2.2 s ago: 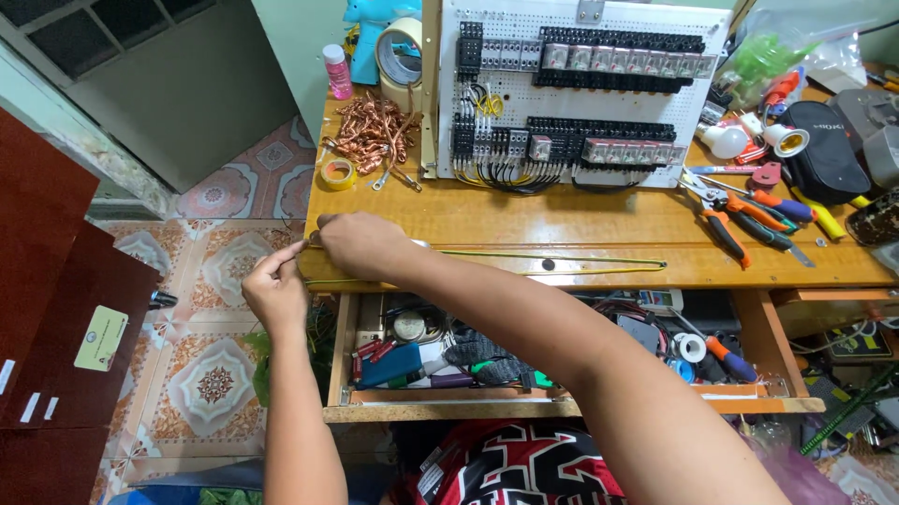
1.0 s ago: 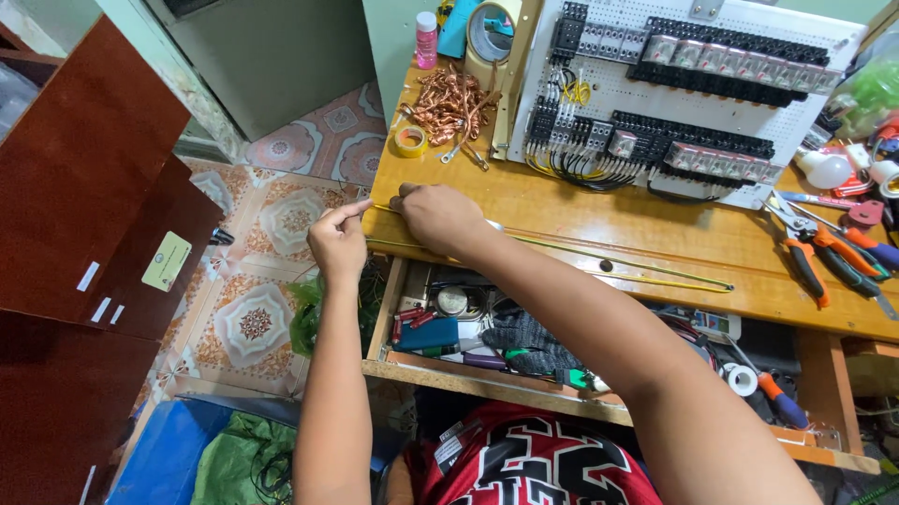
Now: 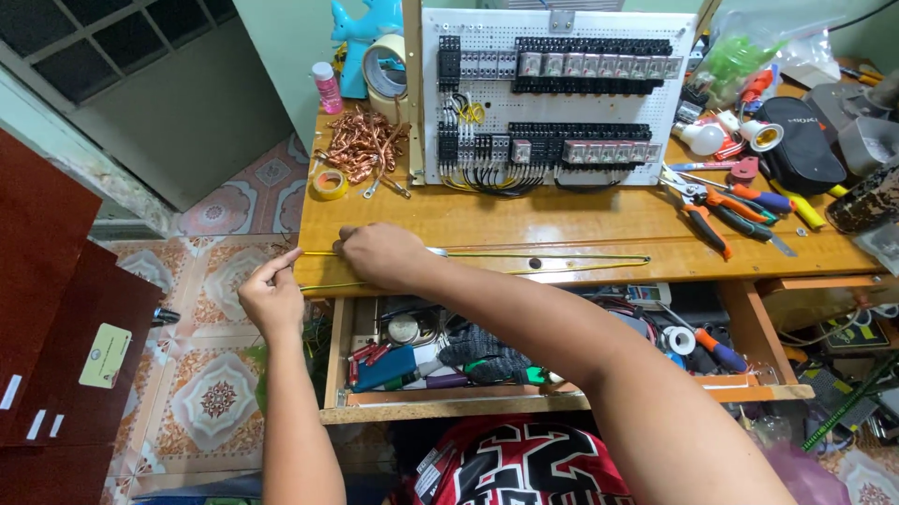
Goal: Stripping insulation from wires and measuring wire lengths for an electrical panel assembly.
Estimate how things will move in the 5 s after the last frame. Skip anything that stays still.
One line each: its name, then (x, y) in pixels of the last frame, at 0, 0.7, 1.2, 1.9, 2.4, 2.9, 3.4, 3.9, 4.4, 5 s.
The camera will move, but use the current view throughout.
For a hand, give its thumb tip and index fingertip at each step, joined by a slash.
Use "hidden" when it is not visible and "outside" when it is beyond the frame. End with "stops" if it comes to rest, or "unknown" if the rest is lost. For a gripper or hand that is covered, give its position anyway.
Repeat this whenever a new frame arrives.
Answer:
yellow-green wire: (475, 255) (475, 255) (484, 259) (485, 255) (347, 255) (337, 257) (336, 257) (493, 258) (506, 260) (357, 254)
right hand: (354, 250)/(362, 261) (350, 247)/(362, 262) (351, 250)/(364, 260) (353, 255)/(359, 258) (375, 256)/(379, 258) (355, 256)/(362, 255) (351, 257)/(358, 257) (353, 250)/(370, 261) (368, 255)/(376, 258) (383, 254)/(387, 256)

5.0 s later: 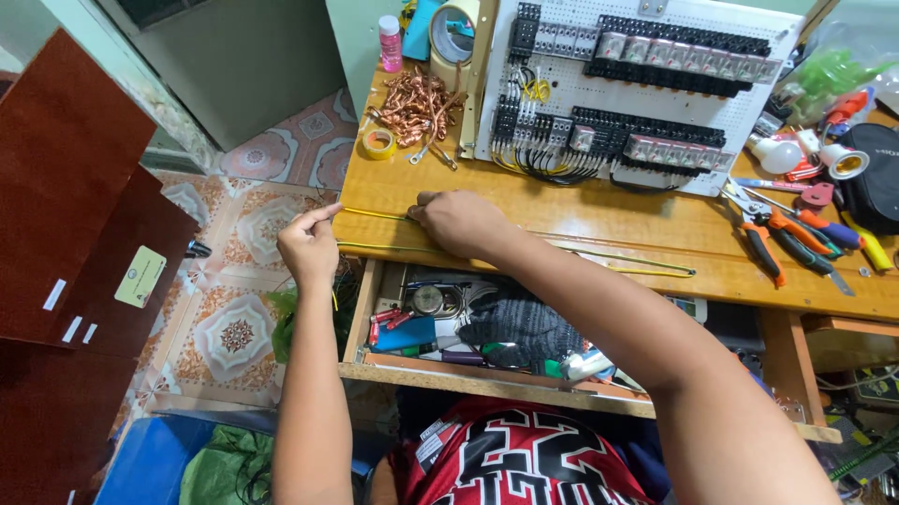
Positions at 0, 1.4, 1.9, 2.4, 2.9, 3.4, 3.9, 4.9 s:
yellow-green wire: (398, 216) (428, 219) (433, 217) (441, 219) (448, 221) stops
left hand: (323, 221)/(339, 204) (326, 218)/(338, 202) (326, 217)/(338, 201) (326, 218)/(338, 203) (326, 217)/(337, 201) (336, 207)/(333, 195) (357, 213)/(346, 226) (426, 217)/(415, 211)
right hand: (424, 220)/(428, 223) (453, 223)/(453, 227) (462, 221)/(457, 225) (472, 225)/(461, 223) (482, 228)/(469, 225) (476, 227)/(475, 227) (477, 233)/(476, 232) (470, 228)/(474, 229)

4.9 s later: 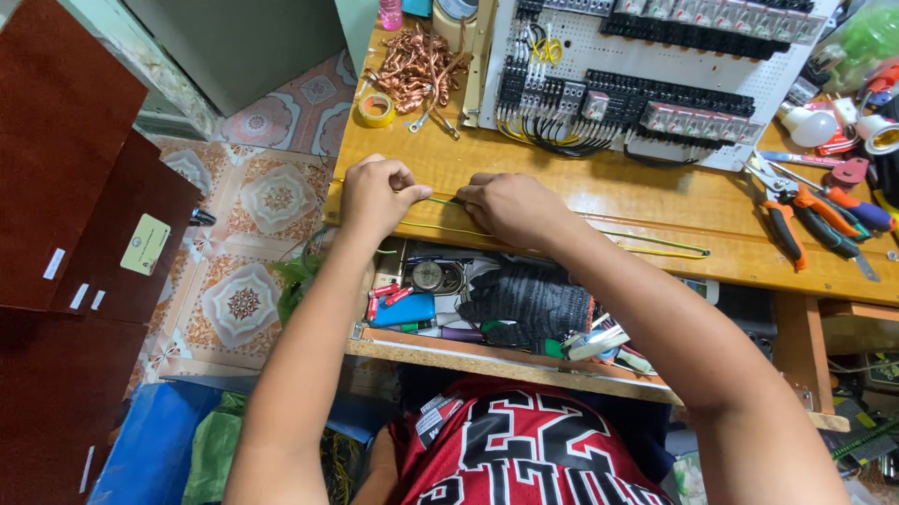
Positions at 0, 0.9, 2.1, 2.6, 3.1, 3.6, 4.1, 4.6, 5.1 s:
left hand: (422, 195)/(411, 188) (425, 204)/(426, 198) (426, 189)/(427, 194) (423, 188)/(427, 192) (425, 189)/(428, 191) (423, 189)/(427, 189) (439, 197)/(427, 197) stops
right hand: (468, 207)/(472, 208) (468, 206)/(472, 205) (465, 206)/(460, 203) (467, 205)/(461, 204) (476, 203)/(463, 205) (493, 206)/(479, 207) (492, 212)/(483, 211) (472, 209)/(473, 208) (471, 205)/(472, 207)

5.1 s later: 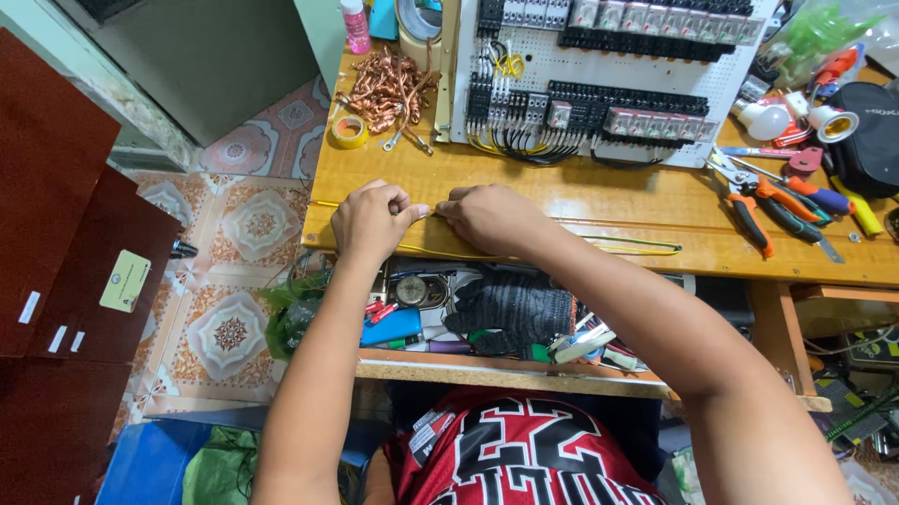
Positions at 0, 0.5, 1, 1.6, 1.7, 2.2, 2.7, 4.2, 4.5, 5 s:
yellow-green wire: (433, 213) (433, 213) (434, 214) (439, 219) (437, 220) (435, 220) (437, 218) (453, 221) (454, 222) (467, 222)
left hand: (420, 212)/(404, 216) (422, 213)/(405, 217) (422, 212)/(406, 217) (419, 216)/(404, 216) (419, 216)/(404, 217) (420, 215)/(403, 217) (422, 215)/(405, 217) (419, 215)/(400, 216) (424, 227)/(385, 228) (431, 241)/(379, 235)
right hand: (450, 220)/(451, 221) (454, 215)/(452, 221) (462, 219)/(454, 221) (466, 227)/(466, 225) (463, 227)/(464, 224) (459, 224)/(461, 226) (472, 224)/(465, 227) (493, 229)/(478, 223) (493, 231)/(478, 223) (502, 228)/(487, 223)

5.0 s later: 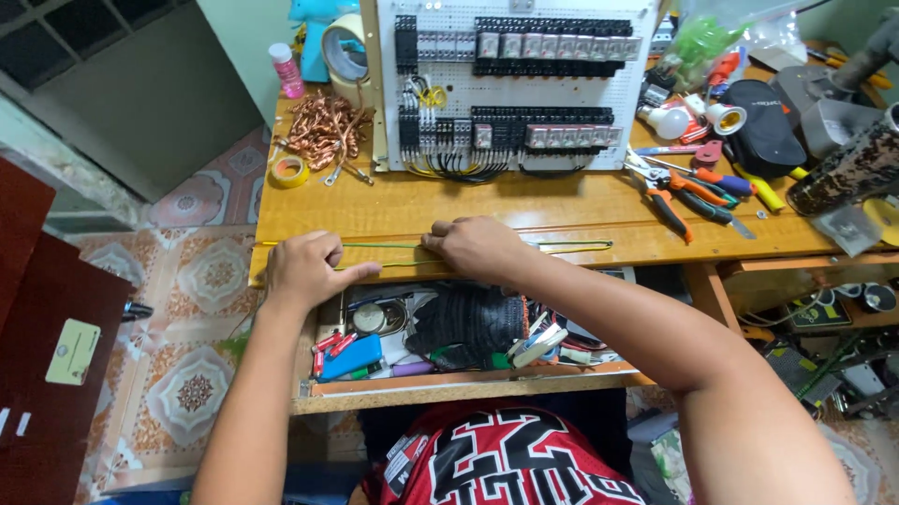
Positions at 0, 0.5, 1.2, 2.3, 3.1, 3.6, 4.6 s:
yellow-green wire: (410, 245) (427, 247) (436, 247) stops
left hand: (377, 268)/(325, 269) (376, 267)/(323, 269) (372, 277)/(341, 269) (423, 246)/(411, 244) stops
right hand: (444, 247)/(430, 244) (463, 246)/(452, 244) (493, 266)/(467, 242) (483, 251)/(471, 241) (466, 248)/(463, 244) (461, 249)/(457, 245) (473, 245)/(463, 244)

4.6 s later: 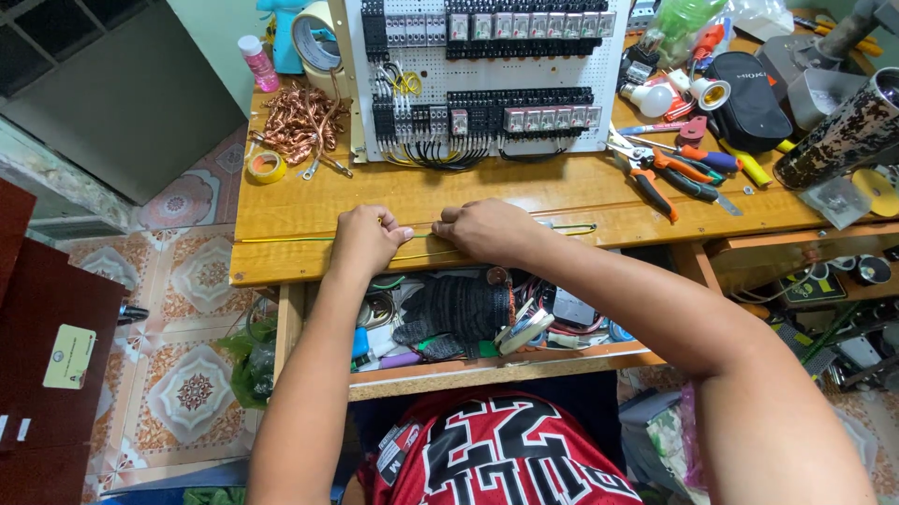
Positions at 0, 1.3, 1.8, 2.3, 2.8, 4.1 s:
yellow-green wire: (423, 234) (427, 236) (436, 235) (436, 236) (436, 238) (446, 236)
right hand: (455, 236)/(445, 235) (460, 238)/(462, 236) (460, 235)/(458, 237) (465, 236)/(461, 237) (470, 239)/(467, 237) (488, 237)/(483, 234)

